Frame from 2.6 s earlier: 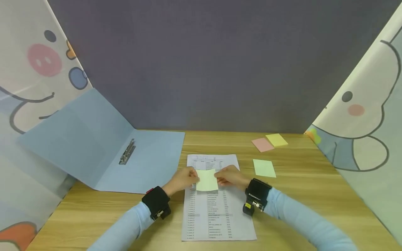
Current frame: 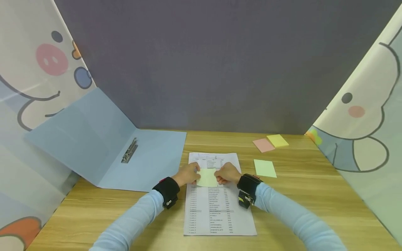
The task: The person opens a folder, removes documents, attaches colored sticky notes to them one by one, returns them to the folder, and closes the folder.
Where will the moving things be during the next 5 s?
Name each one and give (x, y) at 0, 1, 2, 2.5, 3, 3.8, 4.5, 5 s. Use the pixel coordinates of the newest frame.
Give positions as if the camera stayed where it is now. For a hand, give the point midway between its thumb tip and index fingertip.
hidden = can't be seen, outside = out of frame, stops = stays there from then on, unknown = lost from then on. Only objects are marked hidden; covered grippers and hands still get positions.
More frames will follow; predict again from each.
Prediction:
left hand: (199, 178) (205, 178) (196, 176) (198, 175) (205, 176) (199, 177) (209, 176) (209, 175)
right hand: (217, 180) (217, 180) (217, 180) (213, 173) (211, 173) (216, 172) stops

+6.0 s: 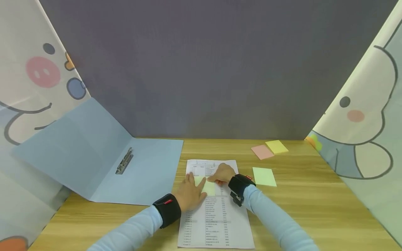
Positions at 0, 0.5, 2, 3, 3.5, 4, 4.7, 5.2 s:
single green sticky note: (207, 186) (203, 185) (192, 183) stops
pink sticky note pad: (263, 152) (263, 152) hidden (258, 152) (256, 153) (236, 160) (215, 187) (213, 184)
left hand: (205, 189) (196, 190) (194, 195) (197, 201) (196, 199) (198, 187) (206, 186) (204, 183)
right hand: (212, 185) (214, 184) (249, 150) (264, 156) (263, 147) (240, 152) (213, 177) (213, 167)

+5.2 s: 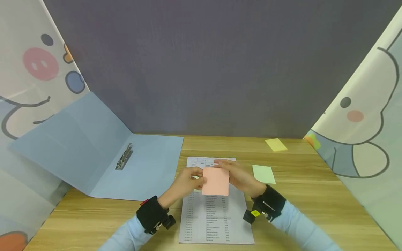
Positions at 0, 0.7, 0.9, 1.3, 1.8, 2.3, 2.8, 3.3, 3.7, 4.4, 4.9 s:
left hand: (206, 180) (205, 180) (203, 180) (209, 178) (216, 190) (218, 192) (214, 186) (214, 192) (213, 190) (208, 184) (208, 186)
right hand: (215, 165) (214, 166) (214, 166) (213, 163) (209, 163) (210, 163) (212, 165) (212, 167) (210, 169) (206, 180) (208, 179)

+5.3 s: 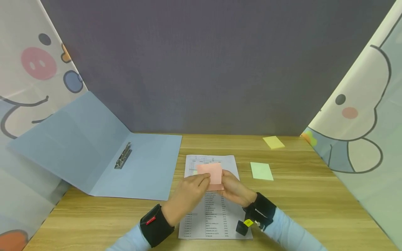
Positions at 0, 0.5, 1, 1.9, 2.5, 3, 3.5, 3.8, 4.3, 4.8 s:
pink sticky note pad: (215, 187) (215, 188) (224, 186) (268, 180) (290, 177) stops
single pink sticky note: (210, 174) (212, 174) (213, 176) (208, 183) (208, 183) (209, 182) (210, 185) (209, 185) (214, 189) (216, 200)
left hand: (208, 184) (207, 182) (207, 184) (202, 188) (202, 189) (203, 189) (205, 193) (206, 195) (204, 201) (206, 214)

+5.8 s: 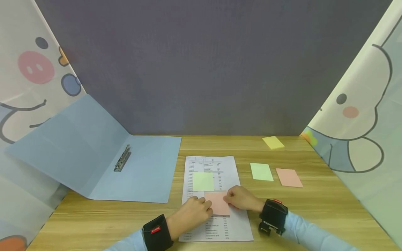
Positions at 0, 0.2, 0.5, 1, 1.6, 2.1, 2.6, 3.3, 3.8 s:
left hand: (206, 219) (205, 221) (206, 218) (212, 212) (209, 210) (207, 210) (207, 210) (212, 208) (212, 208)
right hand: (227, 206) (227, 207) (227, 207) (226, 207) (226, 207) (223, 204) (218, 207) stops

